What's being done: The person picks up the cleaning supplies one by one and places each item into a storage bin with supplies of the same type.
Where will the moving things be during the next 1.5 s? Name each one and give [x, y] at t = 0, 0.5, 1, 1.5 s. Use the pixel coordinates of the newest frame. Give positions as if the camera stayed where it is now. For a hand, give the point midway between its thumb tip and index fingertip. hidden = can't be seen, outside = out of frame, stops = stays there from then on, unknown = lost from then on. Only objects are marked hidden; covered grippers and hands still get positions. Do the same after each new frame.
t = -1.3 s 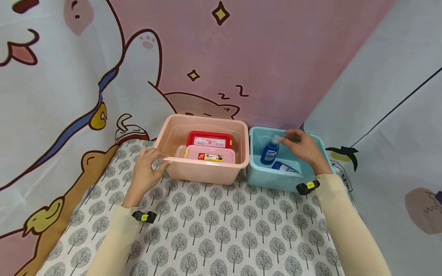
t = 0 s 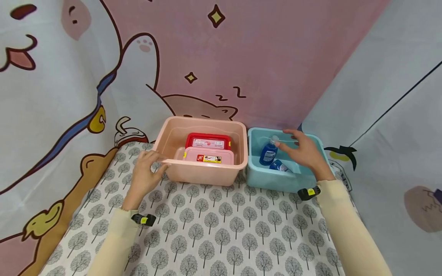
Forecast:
right hand: [285, 137] [284, 141] [283, 145] [282, 152]

